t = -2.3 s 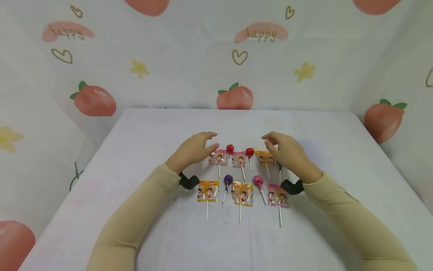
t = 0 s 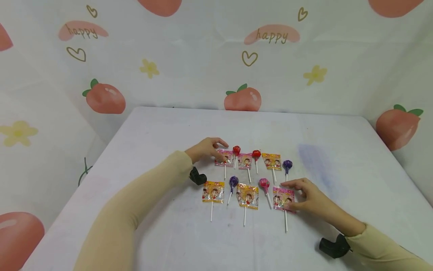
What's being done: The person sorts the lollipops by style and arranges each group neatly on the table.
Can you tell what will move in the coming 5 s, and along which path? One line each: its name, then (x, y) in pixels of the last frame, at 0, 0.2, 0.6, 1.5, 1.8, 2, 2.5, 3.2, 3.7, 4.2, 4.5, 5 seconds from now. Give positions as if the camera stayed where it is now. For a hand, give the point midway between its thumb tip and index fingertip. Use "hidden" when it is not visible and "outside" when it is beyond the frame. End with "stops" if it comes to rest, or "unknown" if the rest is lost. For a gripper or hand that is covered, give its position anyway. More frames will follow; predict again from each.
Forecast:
flat lollipop in pink wrapper: (225, 160) (225, 160) (224, 159) (222, 156) (218, 145) (216, 133) (216, 117) (220, 131) (223, 133) stops
left hand: (226, 154) (226, 154) (225, 156) (223, 150) (219, 139) (215, 125) (211, 108) (215, 125) (216, 129) stops

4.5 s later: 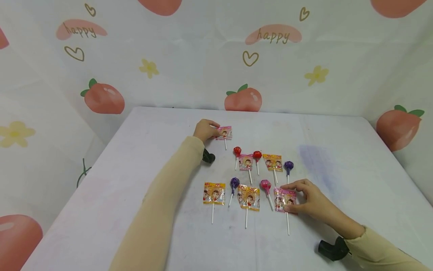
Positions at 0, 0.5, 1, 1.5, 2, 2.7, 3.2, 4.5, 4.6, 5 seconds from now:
flat lollipop in pink wrapper: (286, 202) (286, 202) (286, 202) (288, 202) (290, 200) (304, 173) (277, 123) (241, 131) stops
right hand: (281, 199) (281, 200) (281, 199) (283, 199) (287, 198) (302, 167) (276, 116) (241, 125) stops

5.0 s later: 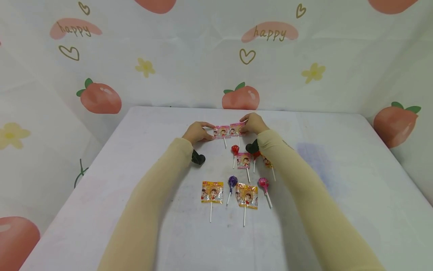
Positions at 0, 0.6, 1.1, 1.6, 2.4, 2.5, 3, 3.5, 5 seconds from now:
flat lollipop in pink wrapper: (244, 163) (244, 163) (244, 163) (244, 163) (244, 163) (244, 163) (245, 162) (245, 161) (246, 154)
right hand: (238, 126) (239, 126) (240, 123) (244, 102) (242, 152) (242, 155) (241, 159) (241, 159) (241, 149)

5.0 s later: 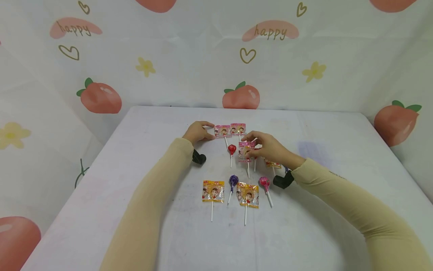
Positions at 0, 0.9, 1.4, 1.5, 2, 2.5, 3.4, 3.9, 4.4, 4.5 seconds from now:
flat lollipop in pink wrapper: (247, 153) (254, 109) (255, 119) (255, 122) (255, 130) stops
right hand: (242, 148) (254, 102) (255, 114) (254, 117) (254, 124) (252, 125) (253, 126) (253, 126) (260, 113) (263, 108)

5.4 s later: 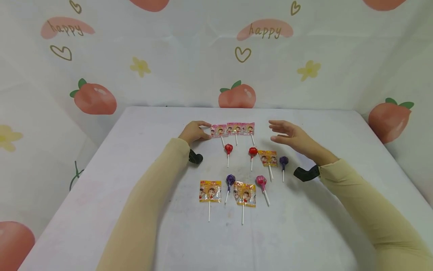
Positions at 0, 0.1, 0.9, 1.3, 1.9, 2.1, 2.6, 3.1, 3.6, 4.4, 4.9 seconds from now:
flat lollipop in orange wrapper: (269, 160) (269, 160) (268, 159) (268, 159) (269, 155) (269, 155) (270, 148) (269, 126) (267, 112) (266, 125) (263, 130)
right hand: (269, 130) (268, 138) (264, 156) (264, 157) (264, 152) (265, 151) (265, 143) (266, 119) (265, 104) (265, 119) (262, 124)

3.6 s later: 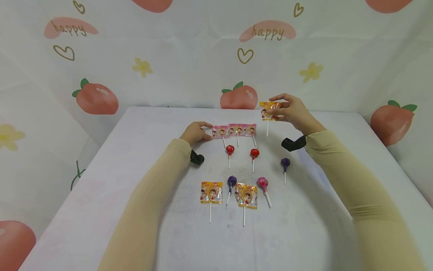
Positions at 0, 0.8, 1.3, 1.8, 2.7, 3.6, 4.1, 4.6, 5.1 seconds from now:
flat lollipop in orange wrapper: (269, 113) (267, 126) (265, 131) stops
right hand: (267, 106) (267, 120) (264, 125) (263, 128) (266, 128) (258, 118) (247, 163) (245, 187) (242, 194)

